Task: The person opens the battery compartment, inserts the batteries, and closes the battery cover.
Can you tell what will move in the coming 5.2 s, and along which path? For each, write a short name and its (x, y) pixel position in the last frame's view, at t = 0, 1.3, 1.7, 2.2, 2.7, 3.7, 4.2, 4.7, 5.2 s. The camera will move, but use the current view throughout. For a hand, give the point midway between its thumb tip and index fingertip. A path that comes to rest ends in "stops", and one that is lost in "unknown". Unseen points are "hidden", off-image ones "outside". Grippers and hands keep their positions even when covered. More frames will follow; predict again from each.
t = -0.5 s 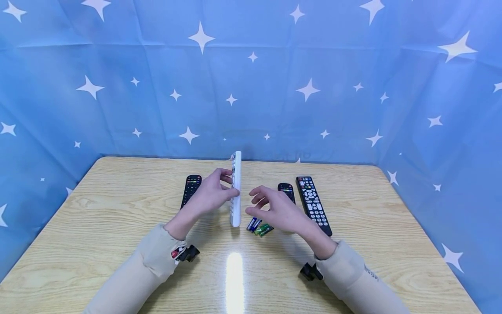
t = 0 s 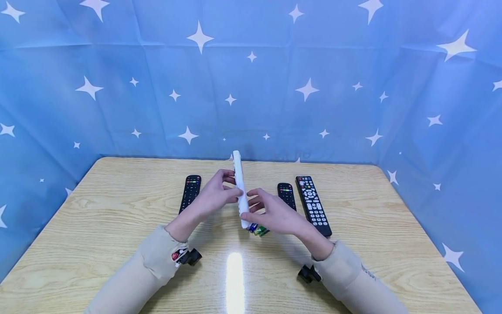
white battery cover: hidden (248, 205) (248, 203) (249, 203) (252, 204) (254, 201) (261, 200) (267, 205) (267, 229)
left hand: (245, 182) (238, 171) (236, 170) (236, 170) (241, 173) (241, 176) (239, 175) (235, 173) (232, 173)
right hand: (249, 206) (251, 204) (248, 201) (248, 203) (252, 206) (257, 200) (263, 200) (269, 205) (270, 228)

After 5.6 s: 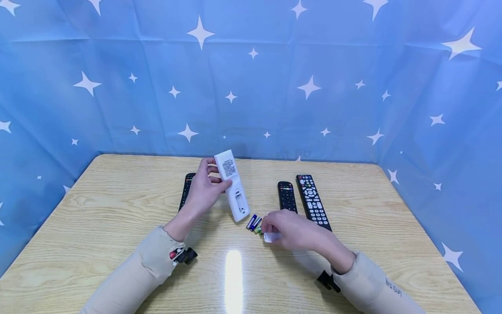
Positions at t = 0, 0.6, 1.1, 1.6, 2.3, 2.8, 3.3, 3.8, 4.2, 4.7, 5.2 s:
white battery cover: (271, 237) (274, 247) stops
green battery: (264, 231) (264, 231) (264, 231) (264, 231) (266, 230) (267, 230) (265, 226) (262, 220) (261, 215) (259, 211) (256, 210)
right hand: (273, 239) (276, 249) (268, 238) (269, 237) (269, 239) (268, 233) (269, 229) (266, 223) (265, 217) (262, 213) (260, 209)

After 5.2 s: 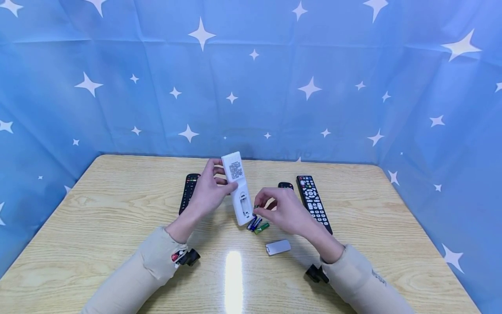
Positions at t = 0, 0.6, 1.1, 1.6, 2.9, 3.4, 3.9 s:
white remote control: (238, 188) (242, 190) (243, 191) (245, 191) (248, 190) stops
left hand: (238, 175) (242, 176) (243, 176) (244, 177) stops
right hand: (261, 210) (257, 209) (256, 208) (256, 203) (257, 196) (255, 197) (255, 201)

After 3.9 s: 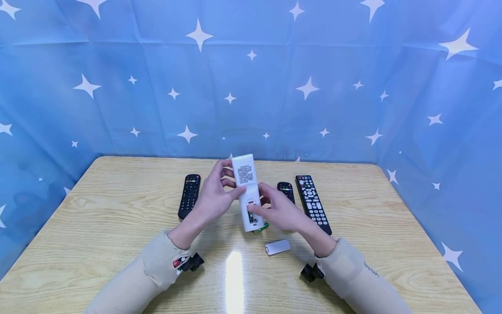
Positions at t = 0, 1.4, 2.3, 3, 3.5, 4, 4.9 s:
white remote control: (248, 193) (237, 189) (236, 189) (236, 189) (238, 189) (237, 188) (236, 185)
green battery: (251, 215) (239, 208) (238, 209) (239, 209) (242, 208) (244, 206) (245, 202)
green battery: (264, 228) (264, 228) (262, 228) (263, 220) (256, 213) (252, 207) (249, 203)
left hand: (247, 176) (237, 175) (236, 175) (237, 175) (238, 175) (236, 173) (233, 169)
right hand: (253, 201) (269, 226) (272, 227) (271, 220) (265, 215) (261, 211) (258, 210)

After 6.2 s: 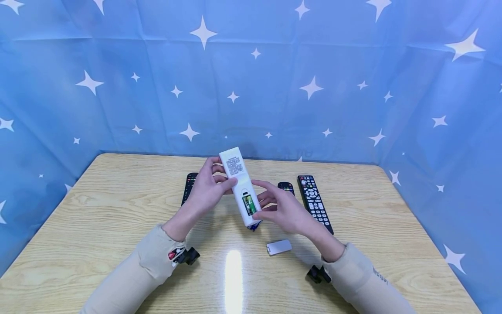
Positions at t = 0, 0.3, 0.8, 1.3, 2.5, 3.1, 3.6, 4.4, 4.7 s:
right hand: (258, 198) (258, 199) (259, 197) (259, 198) (276, 235) (276, 249) (274, 250) (275, 248) (273, 244)

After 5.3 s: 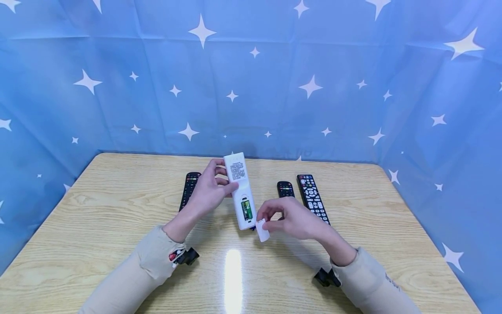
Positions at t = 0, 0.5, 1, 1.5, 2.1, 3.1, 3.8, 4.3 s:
white battery cover: (263, 230) (257, 221) (254, 216) (254, 215) (253, 212) stops
right hand: (266, 225) (263, 216) (261, 209) (260, 208) (259, 205) (260, 196) stops

